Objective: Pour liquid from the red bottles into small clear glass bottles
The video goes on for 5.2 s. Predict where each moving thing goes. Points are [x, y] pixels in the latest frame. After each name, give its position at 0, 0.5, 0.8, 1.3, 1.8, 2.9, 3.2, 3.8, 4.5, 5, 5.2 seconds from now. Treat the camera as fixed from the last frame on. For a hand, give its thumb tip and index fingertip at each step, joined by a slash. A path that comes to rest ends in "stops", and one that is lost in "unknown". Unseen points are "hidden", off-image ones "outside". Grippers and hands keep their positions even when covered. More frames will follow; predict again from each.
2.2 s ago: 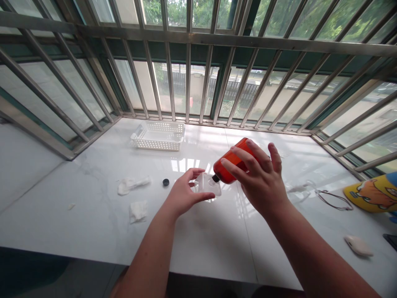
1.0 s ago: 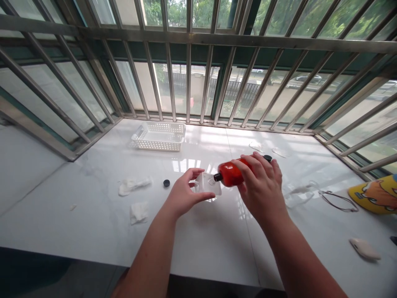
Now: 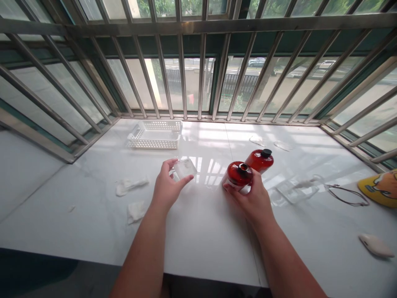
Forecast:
folded white tissue: [136, 212] [136, 212] [136, 212] [136, 212] hidden [176, 204] [198, 195] [215, 194] [211, 201] [218, 189] [217, 206]
left hand: [191, 175]/[177, 162] [192, 176]/[179, 164] [190, 177]/[177, 165] [188, 176]/[174, 161] [148, 197]/[138, 194] [171, 203]/[169, 204] [193, 194]/[191, 196] [206, 194]/[211, 199] [201, 198]/[211, 200] [212, 189]/[216, 191] [208, 200]/[217, 205]

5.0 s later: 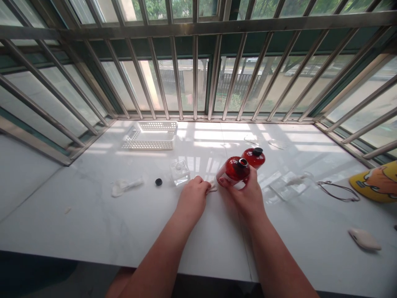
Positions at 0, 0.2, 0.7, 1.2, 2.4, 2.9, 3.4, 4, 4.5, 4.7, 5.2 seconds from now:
open red bottle: [234, 172] [234, 172] [233, 172] [229, 174] [225, 176] stops
folded white tissue: [212, 188] [211, 205] [173, 213] [210, 141] [206, 139] stops
small white plastic funnel: [136, 183] [136, 183] [136, 183] [136, 183] [136, 183] [138, 182] [139, 168] [170, 159] [178, 169] stops
left hand: [206, 188]/[211, 190] [202, 199]/[210, 204] [167, 205]/[172, 212] [202, 140]/[206, 138] [165, 172]/[163, 167] [133, 183]/[137, 176] [144, 168]/[140, 163] [173, 161]/[171, 154] [187, 178]/[178, 161] [187, 177]/[176, 166] [187, 177]/[178, 162]
right hand: [222, 179]/[240, 163] [222, 179]/[241, 163] [221, 179]/[238, 165] [220, 182]/[235, 165] [217, 184]/[230, 167] stops

